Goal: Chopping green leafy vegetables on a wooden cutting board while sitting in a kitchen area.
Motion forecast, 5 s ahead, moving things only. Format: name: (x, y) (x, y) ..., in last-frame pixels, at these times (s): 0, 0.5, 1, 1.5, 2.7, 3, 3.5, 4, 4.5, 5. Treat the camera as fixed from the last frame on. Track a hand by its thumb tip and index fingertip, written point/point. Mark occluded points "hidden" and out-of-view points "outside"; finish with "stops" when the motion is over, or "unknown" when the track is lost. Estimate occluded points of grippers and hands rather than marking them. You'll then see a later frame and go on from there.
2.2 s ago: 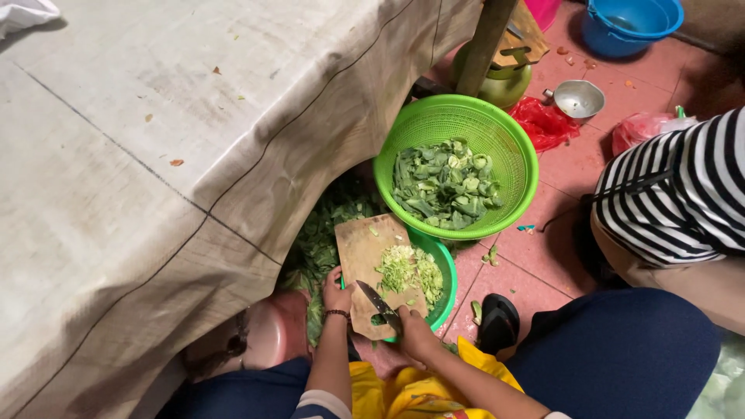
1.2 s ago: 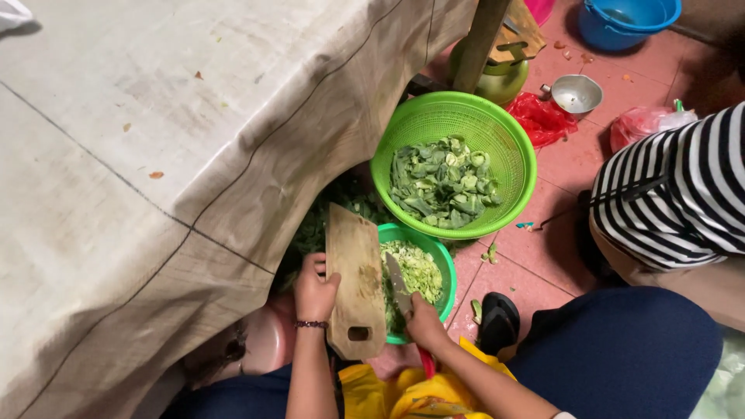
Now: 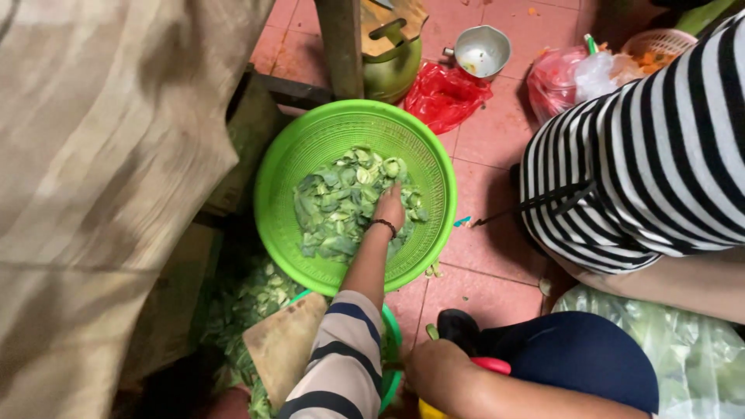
kitchen knife: (396, 365) (390, 361) (388, 361) hidden (345, 355) (345, 354) (348, 347) (346, 345) (349, 346) (342, 344)
handful of green vegetable pieces: hidden hidden hidden (370, 202) (311, 367) (308, 370) (325, 361) (327, 357) stops
left hand: (399, 209)/(400, 185) (370, 238)/(351, 215) (388, 208)/(394, 202) (383, 214)/(382, 203) (326, 379)/(305, 366) (324, 392)/(304, 376) (328, 370)/(310, 347) (339, 368)/(313, 350) (335, 369)/(316, 345) (332, 362)/(319, 344)
right hand: (412, 381)/(420, 362) (424, 369)/(418, 347) (405, 377)/(411, 358) (407, 379)/(409, 369) (370, 375)/(371, 363) stops

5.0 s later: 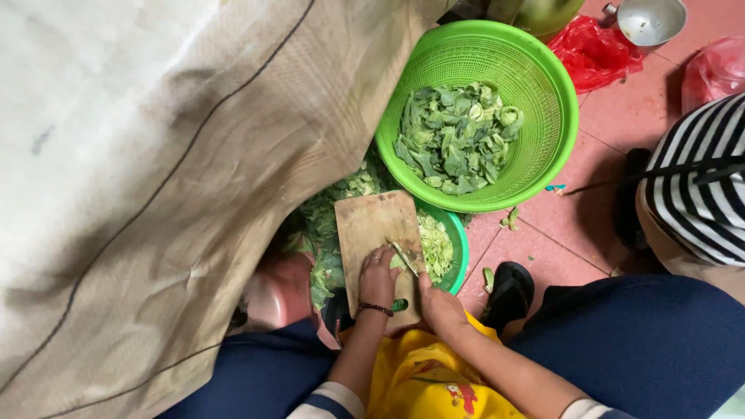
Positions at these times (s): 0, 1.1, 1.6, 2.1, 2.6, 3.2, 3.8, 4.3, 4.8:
kitchen knife: (407, 262) (396, 251) (405, 269) (409, 272) (399, 265) (407, 270) (400, 266) (403, 267) (395, 266)
left hand: (398, 271)/(392, 251) (391, 266)/(387, 253) (387, 265)/(384, 260) (386, 266)/(382, 256) (382, 263)/(380, 260) (388, 273)/(381, 261) (381, 266)/(376, 260) (380, 265)/(376, 260) (375, 262)/(374, 260)

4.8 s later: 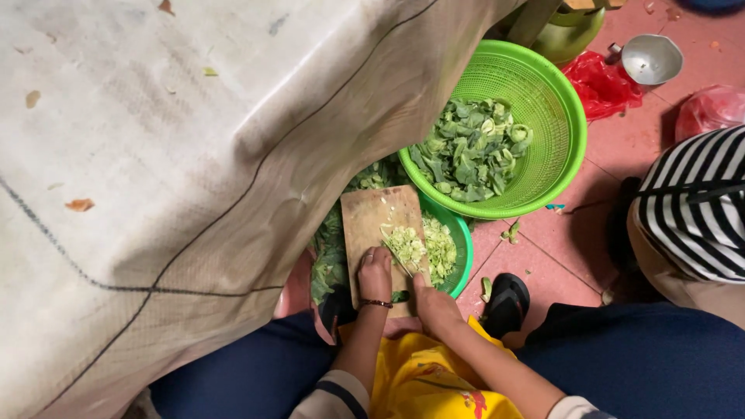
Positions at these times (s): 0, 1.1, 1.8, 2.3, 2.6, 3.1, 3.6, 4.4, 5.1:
kitchen knife: (404, 264) (393, 258) (391, 262) (395, 272) (393, 275) (393, 270) (407, 285) (399, 269) (444, 259)
handful of green vegetable pieces: (403, 247) (388, 253) (381, 254) (384, 256) (382, 263) (382, 258) (410, 259) (410, 259) hidden
left hand: (387, 258)/(387, 256) (378, 259)/(379, 254) (377, 256)/(376, 257) (375, 256)/(376, 259) (373, 258)/(374, 260) (375, 261)/(374, 259) (360, 250)/(359, 243) (371, 249)/(361, 247) (351, 254)/(345, 257)
right hand: (424, 298)/(421, 287) (412, 289)/(410, 280) (410, 291)/(408, 280) (420, 307)/(418, 295) (410, 304)/(410, 292) (413, 300)/(411, 291) (426, 320)/(429, 313) (411, 308)/(415, 295) (467, 275)/(470, 270)

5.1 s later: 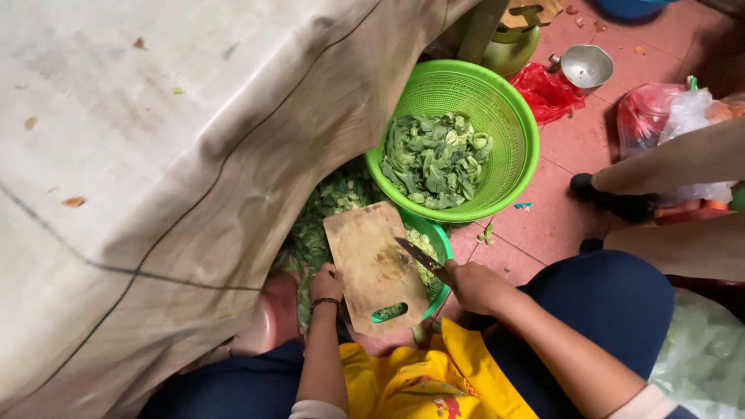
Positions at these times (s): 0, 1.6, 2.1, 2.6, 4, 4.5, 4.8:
kitchen knife: (428, 263) hidden (430, 283) (439, 281) stops
handful of pale green sprouts: hidden (424, 131) (423, 137) (423, 145) (412, 135) (414, 141) (415, 144)
left hand: (340, 268)/(335, 271) (419, 147)/(431, 148) (422, 181)/(418, 166) (411, 144)/(432, 140) (416, 124)/(416, 122) (411, 134)/(410, 135) (405, 149)/(415, 143)

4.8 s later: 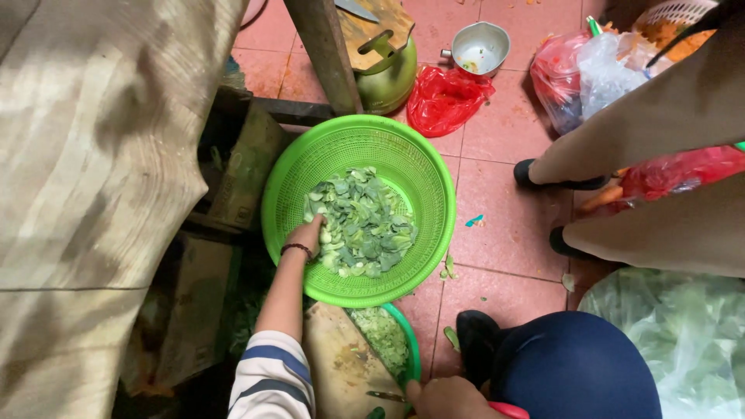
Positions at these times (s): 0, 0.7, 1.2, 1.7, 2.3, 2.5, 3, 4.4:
kitchen knife: (391, 397) (391, 386) (374, 371) (361, 370) (360, 364) (363, 366) (364, 366) (364, 360)
handful of pale green sprouts: (319, 230) (315, 249) (329, 371) (319, 392) (323, 382) (324, 374) (321, 382) (316, 380)
left hand: (314, 238)/(322, 225) (318, 255)/(313, 242) (350, 379)/(320, 356) (310, 398)/(297, 383) (320, 377)/(304, 365) (316, 369)/(301, 362) (303, 393)/(303, 375) (304, 383)/(295, 367)
right hand: (417, 412)/(425, 397) (422, 395)/(425, 387) (406, 388)/(407, 373) (389, 393)/(392, 383) (389, 393)/(391, 378) stops

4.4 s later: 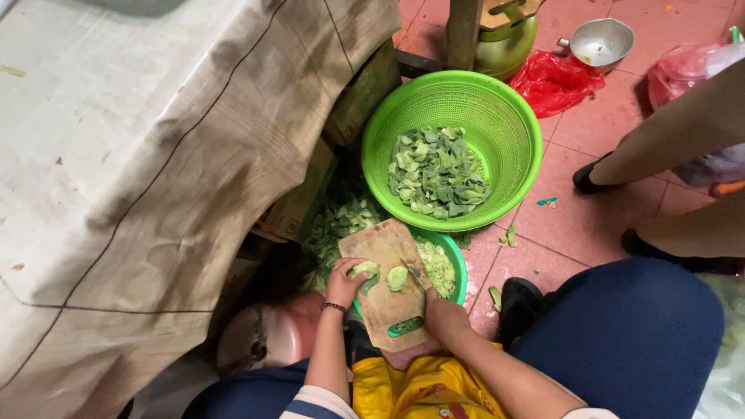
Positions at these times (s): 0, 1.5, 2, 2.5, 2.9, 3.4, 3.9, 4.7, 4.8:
kitchen knife: (419, 279) (421, 275) (423, 273) (419, 276) (416, 279) (417, 278) (404, 271) (410, 279) (409, 277)
handful of pale green sprouts: (380, 275) (406, 279) (405, 270) (403, 268) stops
left hand: (366, 277)/(364, 262) (413, 285)/(394, 263) (406, 287)/(398, 264) (405, 281)/(395, 266) (404, 278)/(394, 264) (402, 277)/(391, 264) (400, 278)/(390, 264) stops

